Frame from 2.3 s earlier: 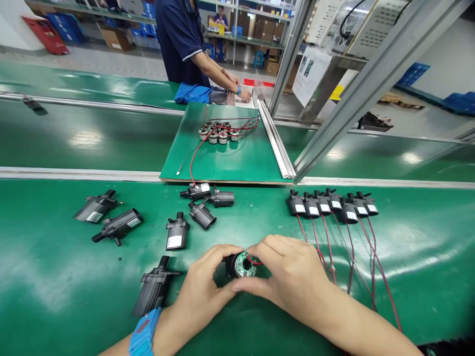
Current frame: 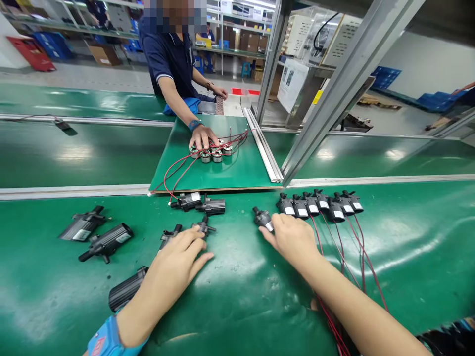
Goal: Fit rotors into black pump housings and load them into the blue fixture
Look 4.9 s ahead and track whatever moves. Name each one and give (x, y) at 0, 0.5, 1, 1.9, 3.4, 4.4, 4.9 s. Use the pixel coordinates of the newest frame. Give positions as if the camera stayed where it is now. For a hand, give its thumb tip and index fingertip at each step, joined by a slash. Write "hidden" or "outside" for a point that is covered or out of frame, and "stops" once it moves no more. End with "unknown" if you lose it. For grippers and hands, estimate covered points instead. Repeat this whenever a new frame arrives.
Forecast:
black pump housing: (263, 220) (273, 211) stops
black pump housing: (203, 227) (198, 254) (201, 262) (205, 270) (213, 265) (257, 226) (262, 213)
black pump housing: (169, 238) (169, 238) (169, 238) (169, 238) (169, 238) (169, 245) (194, 257)
rotor with green board and red wire: hidden hidden (207, 162) (210, 265) (212, 264) hidden hidden
left hand: (211, 253)/(205, 246) (207, 260)/(200, 239) (218, 276)/(210, 246) (222, 275)/(218, 257) (218, 280)/(226, 268) (173, 248)/(148, 253) (199, 264)/(198, 240)
right hand: (264, 228)/(278, 230) (233, 179)/(234, 173) (201, 167)/(208, 159) (201, 297)/(223, 254) (209, 301)/(220, 260) (251, 238)/(269, 235) (229, 177)/(225, 170)

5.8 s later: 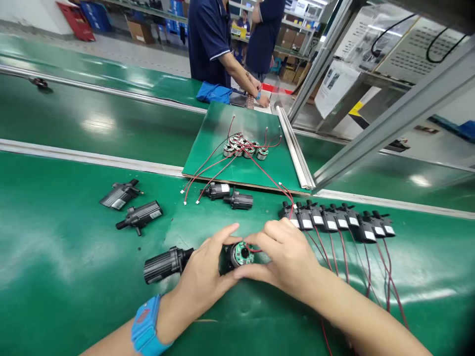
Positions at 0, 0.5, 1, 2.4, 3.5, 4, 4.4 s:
black pump housing: (235, 257) (232, 257) (235, 253) (278, 216) stops
black pump housing: (240, 201) (240, 201) (240, 201) (247, 197) (239, 237) (244, 244) (254, 261)
rotor with green board and red wire: (262, 153) (262, 153) (262, 153) (262, 153) (267, 156) (262, 233) (259, 252)
left hand: (246, 266)/(237, 225) (245, 266)/(235, 236) (238, 265)/(247, 259) (258, 209)/(255, 198) (241, 246)/(246, 230) (250, 255)/(248, 225) (265, 270)/(264, 244)
right hand: (237, 280)/(249, 244) (225, 285)/(247, 244) (236, 272)/(241, 249) (348, 308)/(334, 286) (271, 162)/(264, 150) (263, 246)/(270, 222) (267, 273)/(258, 232)

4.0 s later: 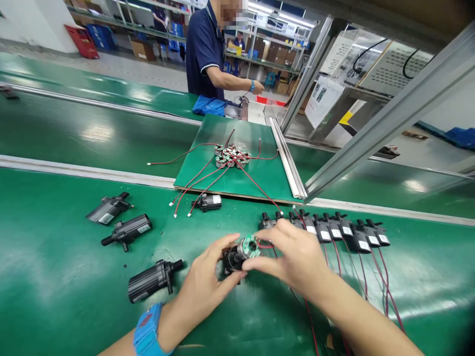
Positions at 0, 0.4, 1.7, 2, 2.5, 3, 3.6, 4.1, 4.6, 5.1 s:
black pump housing: (234, 259) (243, 278) (245, 272) (239, 267) (246, 242) (256, 224) stops
black pump housing: (209, 202) (209, 202) (209, 202) (209, 202) (209, 202) (218, 230) (231, 271) (232, 269) (222, 257) (230, 258)
rotor with green board and red wire: (249, 247) (246, 268) (244, 266) (241, 263) hidden hidden hidden hidden hidden hidden
rotor with green board and red wire: hidden hidden hidden hidden hidden hidden hidden hidden (230, 154) (237, 242)
left hand: (239, 270)/(237, 239) (253, 288)/(253, 259) (241, 286)/(253, 283) (243, 280)/(252, 279) (242, 245)/(249, 243) (224, 206)/(226, 199) (225, 280)/(237, 262) (228, 277)/(236, 259) (224, 264)/(216, 229) (232, 266)/(220, 229)
right hand: (248, 262)/(258, 236) (254, 291)/(246, 246) (251, 294)/(246, 268) (256, 288)/(251, 260) outside unknown

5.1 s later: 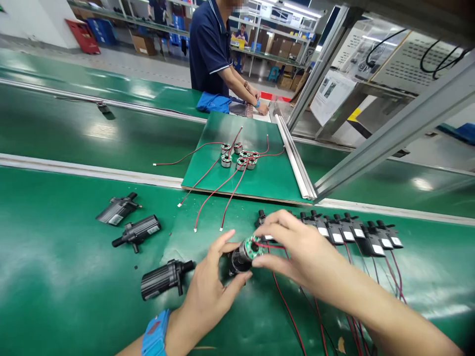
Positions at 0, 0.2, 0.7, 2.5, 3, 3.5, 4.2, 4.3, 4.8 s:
black pump housing: (240, 260) (243, 265) (241, 267) (248, 254) (261, 234) (252, 228) stops
black pump housing: (163, 279) (163, 279) (163, 279) (163, 279) (163, 279) (173, 271) (215, 261) (220, 264) (224, 267)
rotor with green board and red wire: (252, 247) (254, 259) (253, 259) hidden hidden hidden hidden hidden hidden
rotor with green board and red wire: (241, 163) (241, 163) (241, 163) (241, 163) (241, 163) (241, 163) (247, 226) (240, 252) (227, 261)
left hand: (244, 269)/(231, 232) (246, 273)/(237, 235) (249, 275)/(247, 252) (241, 260)/(249, 244) (241, 237)/(271, 212) (167, 282)/(179, 265) (226, 275)/(223, 244) (234, 279)/(230, 241) (230, 277)/(228, 231)
right hand: (257, 258)/(255, 234) (255, 274)/(257, 249) (249, 276)/(262, 253) (370, 330)/(334, 308) outside/(307, 334) (256, 174)/(258, 169) (247, 235)/(247, 219) (239, 269)/(238, 242) (225, 277)/(227, 252)

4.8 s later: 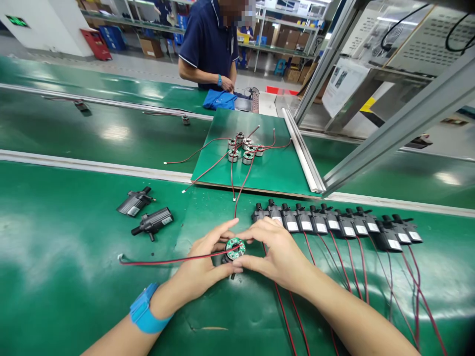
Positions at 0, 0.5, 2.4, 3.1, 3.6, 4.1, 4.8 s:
black pump housing: (232, 254) (230, 259) (259, 219) stops
black pump housing: (155, 221) (155, 221) (155, 221) (164, 224) (221, 237) (241, 260) (241, 268)
rotor with green board and red wire: (259, 150) (259, 150) (259, 150) (262, 151) (295, 138) (279, 185) (251, 266)
left hand: (239, 264)/(236, 221) (238, 265)/(241, 249) (258, 238)/(266, 223) (162, 230)/(163, 219) (226, 244)/(228, 219) (247, 273)/(243, 238) (255, 280)/(244, 241)
right hand: (234, 263)/(235, 241) (233, 274)/(237, 248) unknown

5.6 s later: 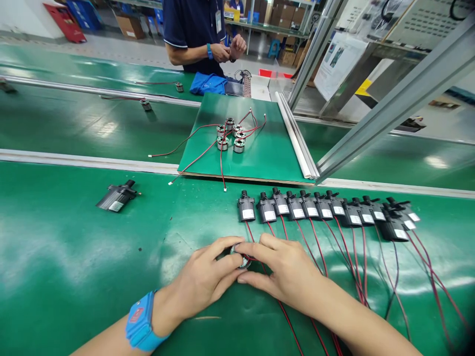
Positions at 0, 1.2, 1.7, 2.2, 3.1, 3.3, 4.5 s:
black pump housing: (237, 257) (229, 219) (241, 201) (250, 205) stops
black pump housing: (117, 197) (117, 197) (117, 197) (117, 197) (208, 233) (215, 237) (221, 242)
rotor with green board and red wire: (239, 144) (239, 144) (239, 144) (239, 144) (240, 149) (227, 203) (220, 238)
left hand: (235, 267)/(241, 265) (217, 217)/(231, 212) (238, 203)/(242, 193) (172, 197)/(167, 183) (213, 243)/(212, 224) (220, 248)/(218, 224) (220, 255)/(230, 251)

